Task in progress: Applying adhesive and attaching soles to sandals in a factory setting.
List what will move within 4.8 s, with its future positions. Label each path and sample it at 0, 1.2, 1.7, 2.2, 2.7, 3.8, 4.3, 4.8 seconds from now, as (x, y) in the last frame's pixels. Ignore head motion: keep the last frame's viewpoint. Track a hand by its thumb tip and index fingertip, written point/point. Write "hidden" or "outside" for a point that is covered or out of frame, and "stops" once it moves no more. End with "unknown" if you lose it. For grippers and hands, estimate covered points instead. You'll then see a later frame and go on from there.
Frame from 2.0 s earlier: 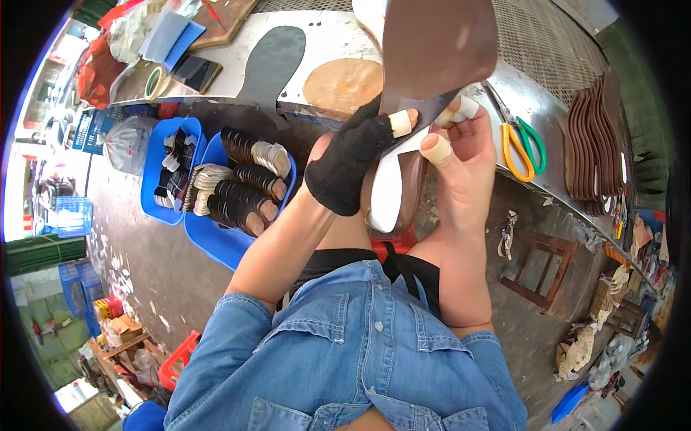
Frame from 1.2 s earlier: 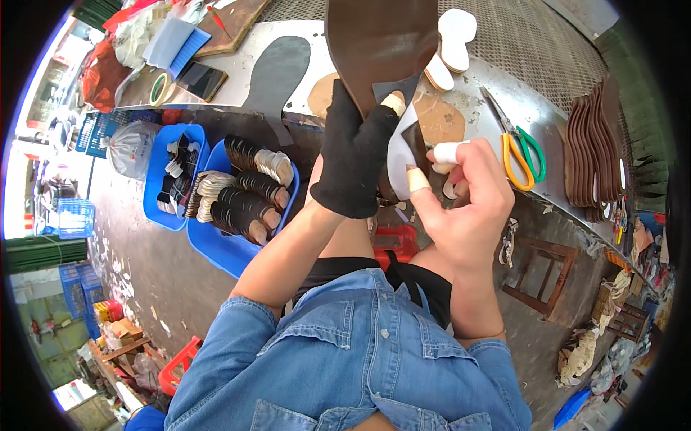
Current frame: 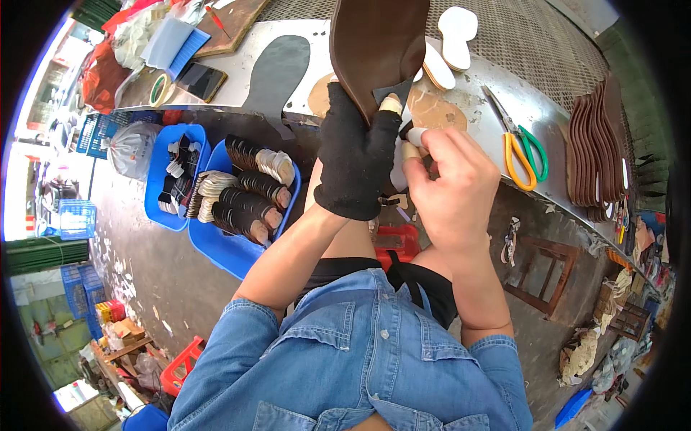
brown leather-covered insole: (380, 81) (380, 83) (338, 89) (332, 116) (338, 118) (259, 161) (267, 192) (272, 178)
yellow and green scissors: (517, 141) (517, 141) (517, 141) (517, 141) (517, 141) (496, 206) (412, 244) (407, 251)
left hand: (393, 100)/(373, 89) (368, 84)/(378, 67) (396, 129)/(402, 106) (394, 147)/(401, 118) (377, 144)/(384, 117) (336, 188)/(322, 143) (355, 212)/(335, 170) (345, 212)/(342, 195)
right hand: (417, 158)/(422, 149) (418, 149)/(415, 158) (444, 146)/(430, 158) (437, 157)/(426, 156) (486, 153)/(436, 152) (495, 213)/(499, 193) (414, 268)/(431, 244) (401, 277)/(422, 253)

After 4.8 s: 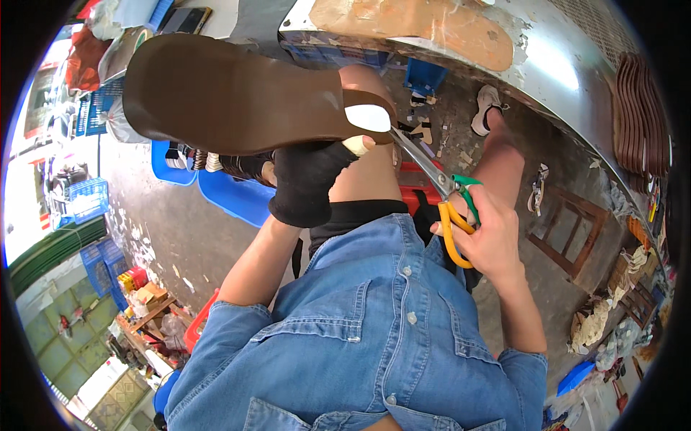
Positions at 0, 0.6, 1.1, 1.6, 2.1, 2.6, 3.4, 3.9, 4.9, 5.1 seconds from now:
brown leather-covered insole: (265, 102) (276, 80) (266, 73) (253, 83) (275, 53) outside (462, 55) (479, 49) (526, 77) (527, 73)
yellow and green scissors: (448, 194) (469, 188) (476, 199) (469, 194) (572, 88) (577, 73) stops
left hand: (368, 141)/(362, 118) (330, 135)/(330, 88) (339, 130)/(342, 74) (381, 139)/(340, 65) (366, 137)/(355, 41) (429, 68)/(417, 47) (444, 59)/(445, 43) (470, 81)/(469, 69) (506, 92)/(503, 79) (517, 102)/(500, 81)
right hand: (438, 226)/(464, 197) (461, 218)/(490, 183) (462, 229)/(493, 200) (457, 225)/(489, 197) (573, 104)/(588, 100) (489, 85)/(482, 64) (498, 59)/(477, 68) (499, 98)/(485, 104) (555, 61)/(528, 34) (544, 60)/(516, 36)

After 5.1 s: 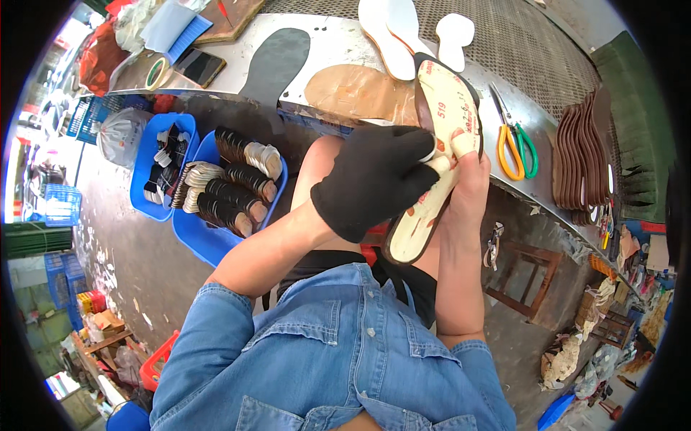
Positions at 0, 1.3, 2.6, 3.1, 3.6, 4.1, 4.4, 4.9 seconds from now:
brown leather-covered insole: (445, 151) (423, 87) (398, 135) (397, 155) (413, 158) (424, 160) (427, 157) (415, 148)
left hand: (433, 172)/(422, 159) (404, 145)/(406, 106) (397, 160)/(400, 139) (382, 148)/(389, 149) (401, 170)/(396, 165) (394, 206)/(398, 183) (386, 192)/(389, 174) (389, 120)/(391, 134)
right hand: (460, 139)/(444, 123) (426, 127)/(433, 123) (414, 130)/(441, 115) (416, 126)/(422, 110) (435, 129)/(434, 115) (456, 132)/(448, 116) (450, 133)/(444, 108) (422, 138)/(430, 116)

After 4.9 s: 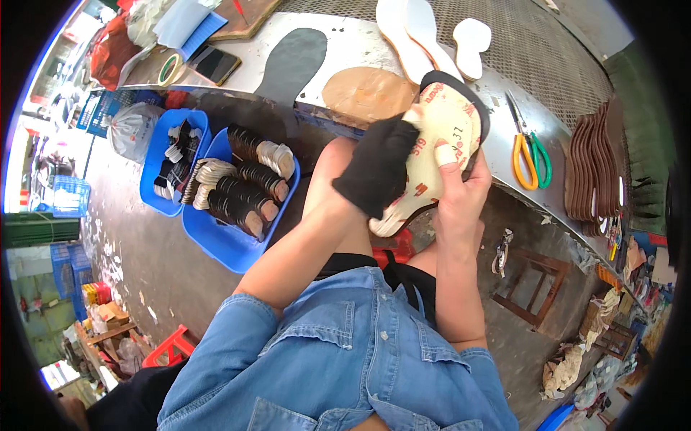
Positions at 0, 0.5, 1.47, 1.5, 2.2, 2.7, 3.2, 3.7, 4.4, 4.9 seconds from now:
brown leather-covered insole: (434, 156) (444, 169) (472, 187) (476, 187) (629, 136) (620, 140) stops
brown leather cover with dark backing: (292, 66) (292, 66) (292, 66) (292, 66) (292, 66) (296, 63) (394, 101) (463, 106) (477, 150) (560, 182)
brown leather cover with dark backing: hidden hidden hidden hidden hidden hidden hidden hidden (365, 106) (280, 62)
left hand: (408, 126)/(409, 139) (419, 174)/(419, 152) (445, 196)/(440, 193) (446, 210)/(444, 201) (406, 146)/(413, 144) (279, 59)/(256, 51) (378, 113)/(371, 87) (446, 169)/(454, 122) (323, 97)/(337, 81) (271, 28)/(247, 9)
right hand: (440, 146)/(448, 123) (478, 148)/(459, 135) (507, 135)/(479, 129) (512, 136)/(483, 129) (621, 166)/(634, 166) (487, 143)/(494, 128) (430, 101)/(428, 83) (456, 131)/(463, 129) (534, 153)/(527, 137) (597, 191)/(592, 176)

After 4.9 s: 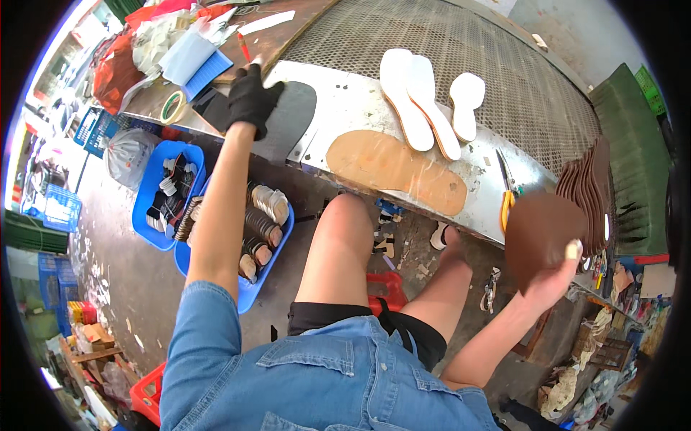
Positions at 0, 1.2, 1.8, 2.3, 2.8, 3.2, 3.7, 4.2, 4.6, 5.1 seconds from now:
brown leather cover with dark backing: (542, 239) (424, 174) (413, 192) (419, 193) (417, 180) (400, 195) (383, 196) (391, 215) (444, 215) (472, 208)
white insole board with printed underside: (431, 106) (516, 204) (436, 239) (437, 240) (456, 194) (429, 195) (418, 201) (430, 210) (411, 201) (423, 209)
left hand: (277, 83)/(254, 60) (409, 161)/(410, 147) (396, 181)/(413, 174) (404, 186)/(420, 178) (421, 195)/(427, 172) (402, 226)/(414, 196) (400, 219)/(407, 209) (425, 249)/(432, 209) (412, 227)/(404, 186) (420, 254)/(424, 210)
right hand: (575, 246)/(572, 230) (529, 226)/(517, 190) (451, 273)/(454, 241) (447, 270)/(451, 246) (468, 254)/(458, 239) (454, 248)/(441, 237) (455, 245)/(461, 224) (450, 243)/(451, 218) (462, 230)/(455, 229) (462, 232)/(453, 222)

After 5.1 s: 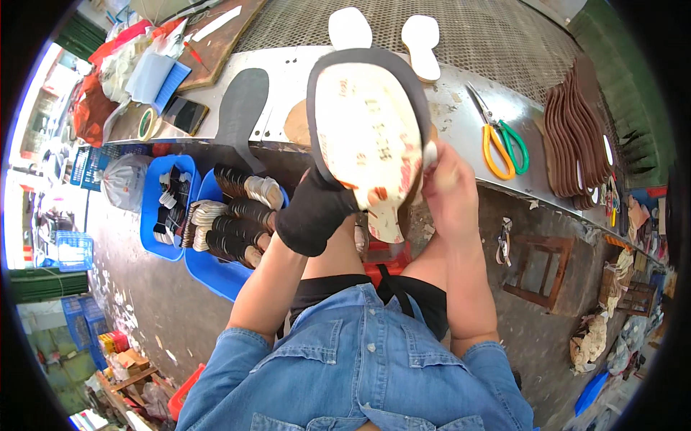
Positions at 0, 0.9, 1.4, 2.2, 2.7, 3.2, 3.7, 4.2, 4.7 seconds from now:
brown leather cover with dark backing: (423, 135) (411, 132) (391, 218) (357, 186) (368, 185) (372, 194) (345, 235) (327, 233) (330, 250)
white insole board with printed underside: (370, 149) (367, 140) (424, 221) (360, 81) (377, 90) (387, 95) (403, 151) (390, 130) (400, 167)
left hand: (376, 197)/(374, 150) (370, 177)/(372, 147) (355, 184)/(382, 150) (358, 171)/(347, 139) (353, 159)/(347, 146) (369, 175)/(354, 164) (369, 211)/(366, 189) (347, 194)/(356, 140) (347, 232)/(356, 170)
right hand: (419, 164)/(409, 157) (392, 166)/(400, 159) (420, 157)/(397, 158) (377, 167)/(380, 160) (380, 173)/(387, 167) (397, 172)/(398, 182) (443, 124)/(400, 133) (408, 170)/(422, 130) (471, 172)/(481, 154)

